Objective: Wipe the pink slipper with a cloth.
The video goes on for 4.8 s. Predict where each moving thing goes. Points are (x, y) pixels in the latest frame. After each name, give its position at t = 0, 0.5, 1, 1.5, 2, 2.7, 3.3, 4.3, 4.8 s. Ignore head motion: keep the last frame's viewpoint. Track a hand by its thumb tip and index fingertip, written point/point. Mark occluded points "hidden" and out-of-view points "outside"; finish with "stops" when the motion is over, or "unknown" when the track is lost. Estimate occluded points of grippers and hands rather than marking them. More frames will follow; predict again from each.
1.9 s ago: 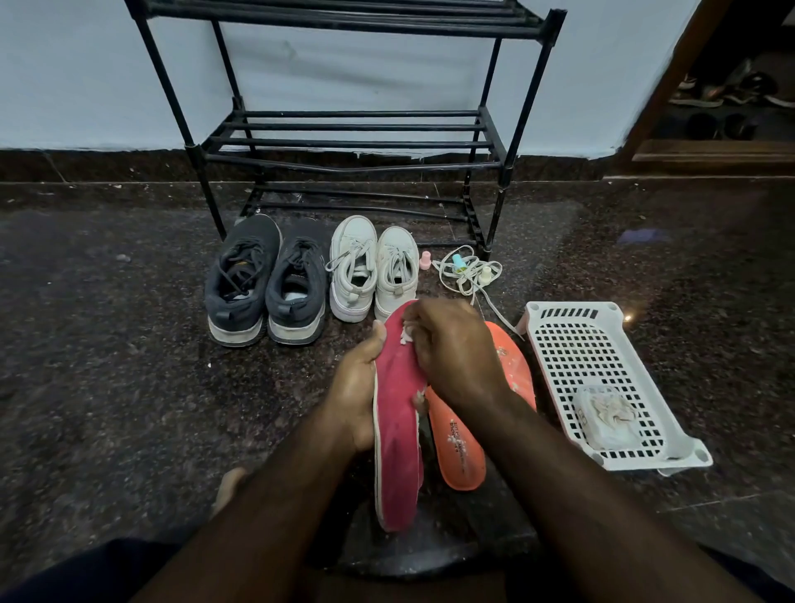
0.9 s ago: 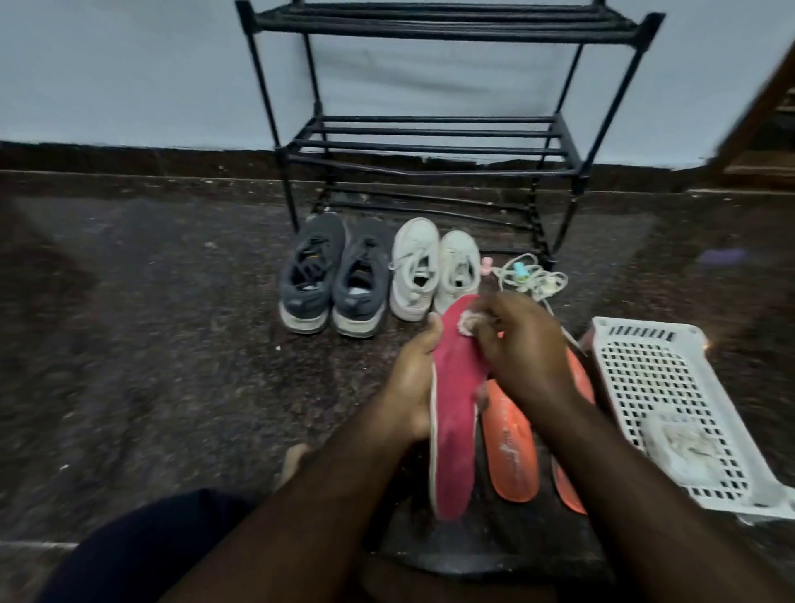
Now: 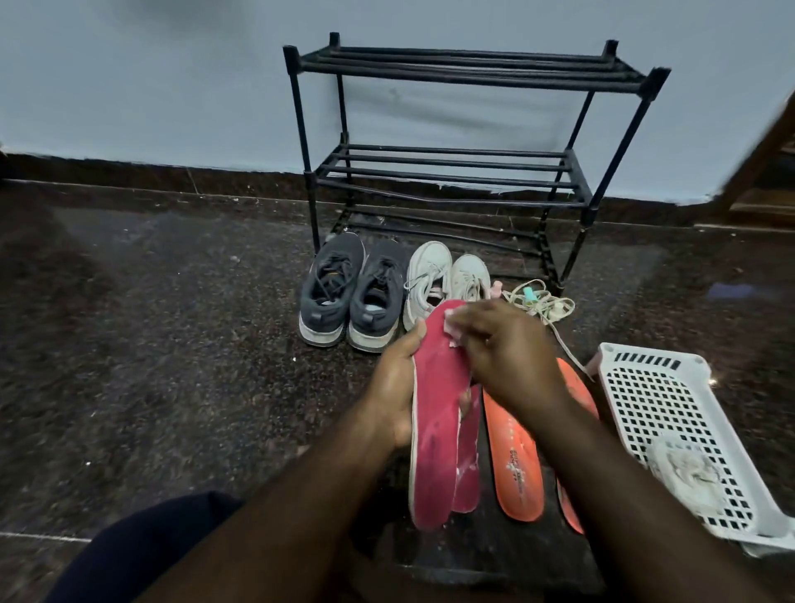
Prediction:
pink slipper insole: (437, 410) (446, 410) (445, 412) (446, 411) (444, 412) (445, 420) (447, 426) (445, 414) (447, 418)
small white cloth: (452, 328) (462, 331) (492, 328) (454, 350) (467, 338) (461, 337) (479, 348) (457, 344) (453, 351)
left hand: (427, 322)/(474, 341) (439, 329)/(479, 349) (434, 330)/(484, 358) (439, 331)/(483, 355) (434, 335)/(483, 358) (452, 335)/(487, 352) (462, 345)/(483, 364) (431, 330)/(479, 349) (432, 334)/(483, 355)
right hand: (459, 330)/(446, 319) (470, 338)/(461, 332) (494, 324)/(488, 311) (464, 347)/(454, 339) (476, 343)/(465, 333) (469, 335)/(460, 324) (483, 328)/(476, 319) (460, 346)/(456, 334) (458, 353)/(451, 342)

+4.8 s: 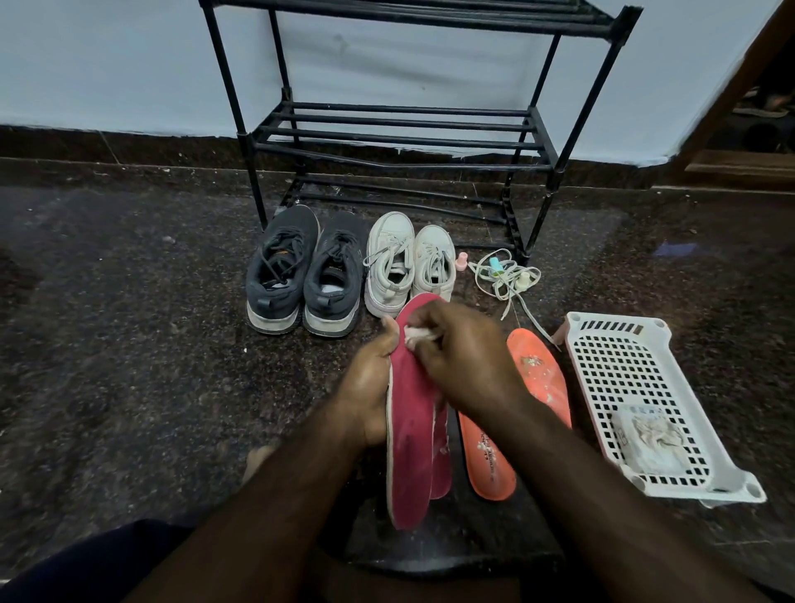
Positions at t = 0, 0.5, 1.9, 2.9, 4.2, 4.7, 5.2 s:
pink slipper insole: (412, 408) (409, 404) (414, 392) (410, 388) (413, 399) stops
small white cloth: (416, 336) (418, 328) (439, 327) (444, 323) (406, 346) (409, 338) (422, 320)
right hand: (422, 338)/(414, 326) (426, 331)/(422, 321) (445, 324)/(435, 316) (457, 322)/(438, 305) (408, 343)/(410, 349) (411, 338)/(408, 336) (426, 321)/(423, 313)

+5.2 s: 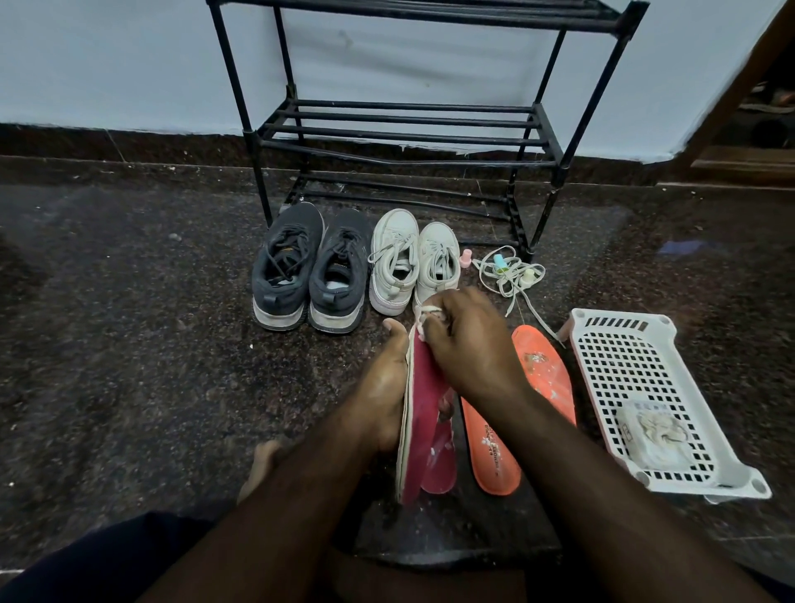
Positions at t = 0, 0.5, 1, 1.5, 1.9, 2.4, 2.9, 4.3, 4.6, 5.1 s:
pink slipper insole: (424, 398) (417, 387) (409, 379) (407, 388) (407, 370) (422, 384) (421, 388) (418, 397) stops
small white cloth: (427, 316) (413, 335) (402, 343) (396, 355) (449, 305) (435, 314) (425, 330) (454, 308) (437, 313) (440, 314)
left hand: (395, 312)/(460, 338) (402, 310)/(455, 327) (388, 311)/(447, 330) (389, 314)/(450, 336) (390, 300)/(444, 320) (409, 317)/(454, 335) (410, 321)/(456, 338) (406, 312)/(460, 340) (405, 311)/(459, 336) (405, 307)/(460, 333)
right hand: (431, 317)/(429, 309) (415, 336)/(418, 333) (410, 341)/(412, 343) (404, 355)/(405, 355) (444, 309)/(447, 293) (448, 316)/(441, 312) (435, 329)/(429, 328) (460, 307)/(454, 301) (447, 315)/(434, 304) (453, 310)/(441, 302)

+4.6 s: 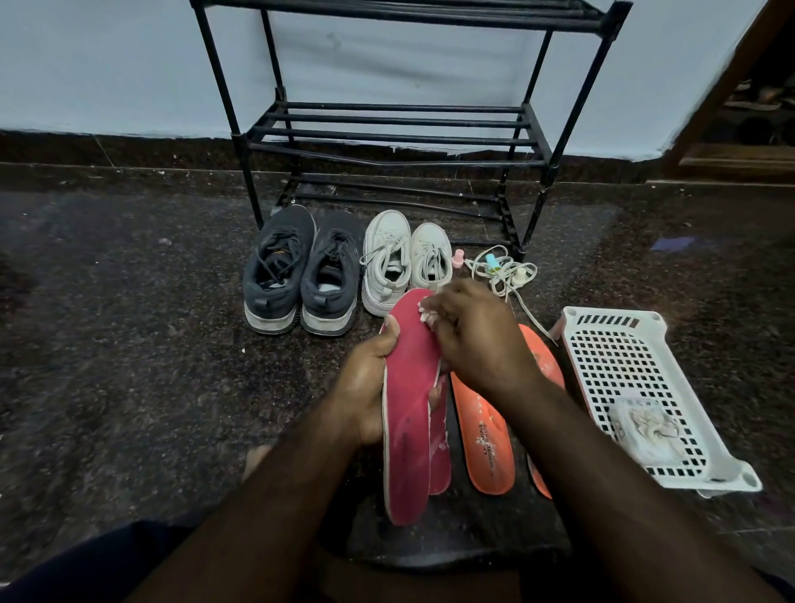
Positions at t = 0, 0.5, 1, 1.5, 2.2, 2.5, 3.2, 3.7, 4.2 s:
pink slipper insole: (407, 400) (405, 399) (405, 401) (406, 411) (404, 397) (405, 396) (408, 391) (398, 400) (387, 383)
small white cloth: (427, 313) (430, 314) (424, 305) (420, 309) (424, 310) (413, 322) (407, 322) (386, 358) (373, 377)
left hand: (396, 312)/(449, 336) (395, 308)/(451, 333) (402, 311)/(448, 338) (411, 309)/(456, 349) (389, 305)/(444, 327) (390, 312)/(441, 328) (380, 314)/(431, 326) (371, 309)/(427, 333) (355, 300)/(420, 325)
right hand: (438, 315)/(425, 305) (443, 310)/(432, 303) (440, 316)/(426, 310) (432, 314)/(417, 294) (432, 310)/(420, 295) (431, 329)/(413, 307) (421, 325)/(411, 315) (385, 355)/(379, 354) (374, 368)/(365, 370)

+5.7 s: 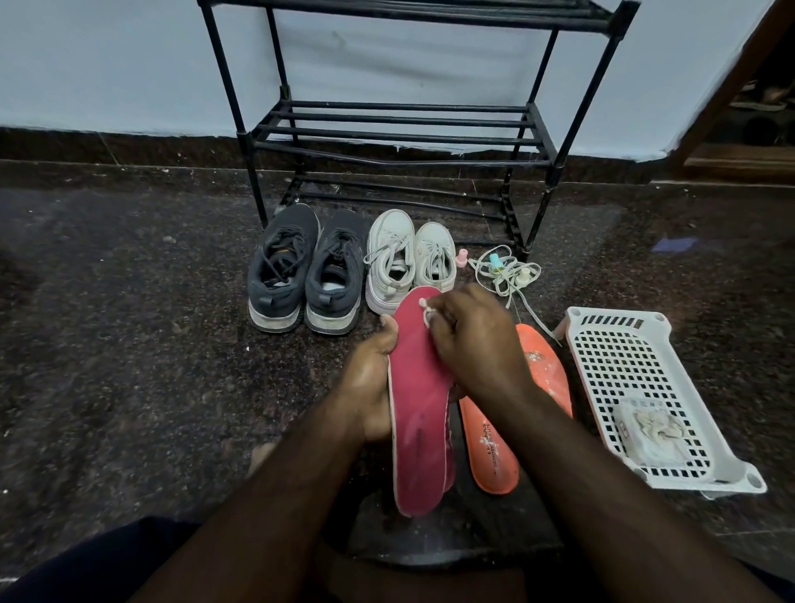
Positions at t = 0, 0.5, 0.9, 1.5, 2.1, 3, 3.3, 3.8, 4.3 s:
pink slipper insole: (419, 395) (406, 387) (403, 386) (413, 343) (404, 340) (404, 337) (401, 339) (399, 331) (397, 330)
small white cloth: (427, 312) (441, 315) (431, 325) (427, 317) (417, 338) (432, 309) (410, 339) (396, 346) (394, 358)
left hand: (394, 317)/(448, 331) (376, 305)/(430, 320) (378, 300)/(433, 315) (403, 313)/(441, 328) (395, 311)/(436, 323) (394, 308)/(430, 323) (395, 311)/(434, 323) (385, 310)/(432, 330) (385, 309)/(436, 337)
right hand: (437, 315)/(432, 306) (445, 310)/(437, 299) (432, 318)/(426, 309) (438, 316)/(429, 309) (426, 334)/(414, 328) (456, 314)/(431, 307) (424, 341)/(411, 335) (411, 346)/(396, 344) (398, 359)/(384, 351)

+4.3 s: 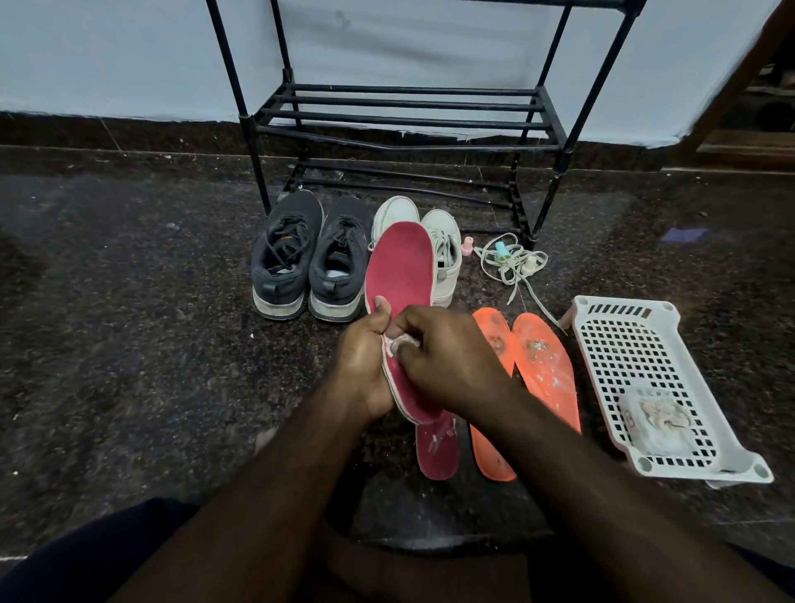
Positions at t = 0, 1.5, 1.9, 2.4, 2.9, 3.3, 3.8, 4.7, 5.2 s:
pink slipper insole: (402, 317) (397, 315) (402, 318) (393, 311) (389, 290) (393, 287) (386, 286) (386, 292) (383, 293)
small white cloth: (399, 344) (393, 348) (395, 350) (413, 340) (407, 336) (405, 334) (408, 341) (432, 314) (394, 361)
left hand: (390, 295)/(442, 324) (384, 297)/(432, 318) (386, 299)/(433, 325) (382, 284)/(442, 307) (382, 296)/(435, 305) (385, 298)/(430, 309) (377, 295)/(423, 295) (377, 292)/(419, 294) (373, 296)/(415, 293)
right hand: (403, 346)/(389, 337) (396, 345)/(391, 344) (392, 344)/(393, 348) (407, 332)/(407, 326) (410, 336)/(400, 327) (414, 338)/(398, 316) (409, 336)/(405, 332) (419, 315)/(418, 294) (406, 356)/(386, 354)

